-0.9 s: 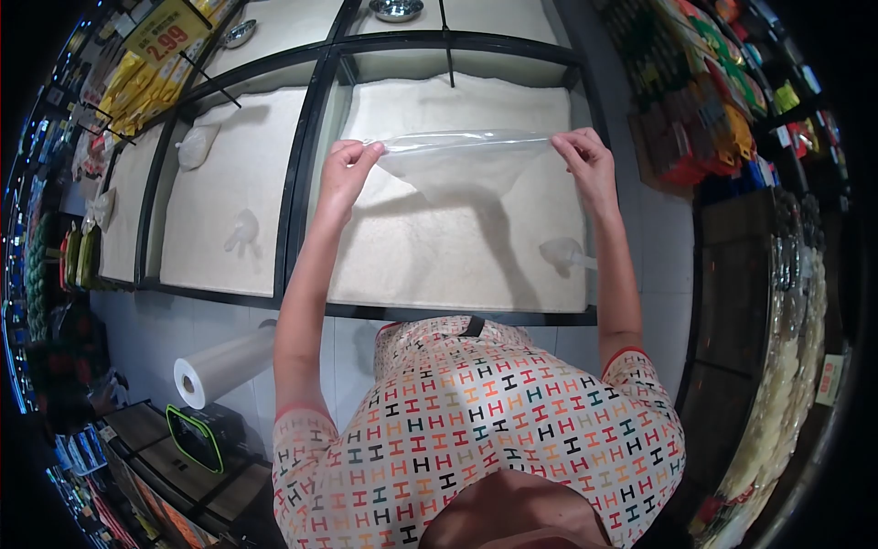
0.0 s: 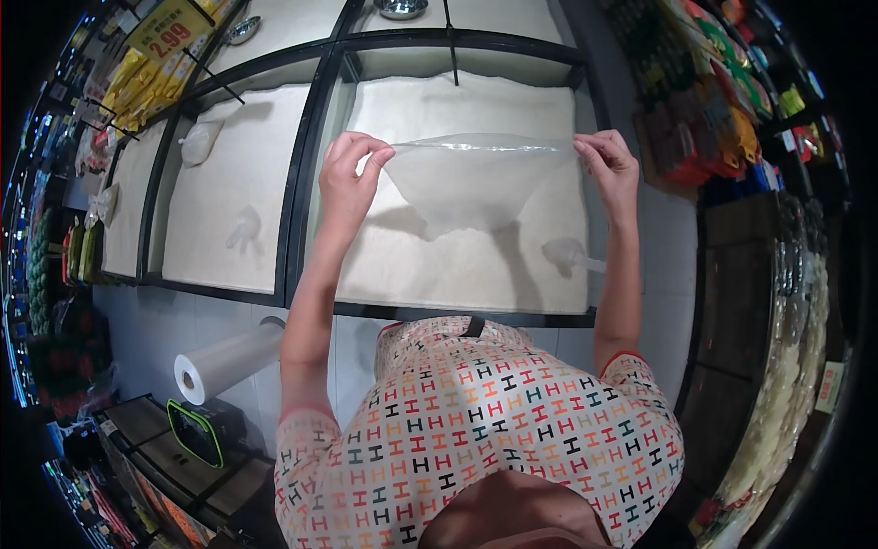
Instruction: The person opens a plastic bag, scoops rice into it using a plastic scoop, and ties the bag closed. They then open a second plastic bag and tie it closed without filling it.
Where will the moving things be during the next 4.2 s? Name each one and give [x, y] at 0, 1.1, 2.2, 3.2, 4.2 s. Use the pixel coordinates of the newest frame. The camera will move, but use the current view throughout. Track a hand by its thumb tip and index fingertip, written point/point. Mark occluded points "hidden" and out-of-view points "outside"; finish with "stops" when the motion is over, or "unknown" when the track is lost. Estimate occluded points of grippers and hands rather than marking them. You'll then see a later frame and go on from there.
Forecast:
clear plastic bag: [475, 178] [460, 196] [484, 256] [438, 265] hidden
left hand: [391, 151]/[384, 151] [373, 170]/[369, 169] [474, 256]/[474, 249] [439, 272]/[426, 260] [337, 366]/[335, 353]
right hand: [574, 143]/[573, 139] [569, 166]/[577, 171] [456, 281]/[471, 209] [443, 272]/[432, 260] [346, 274]/[350, 267]

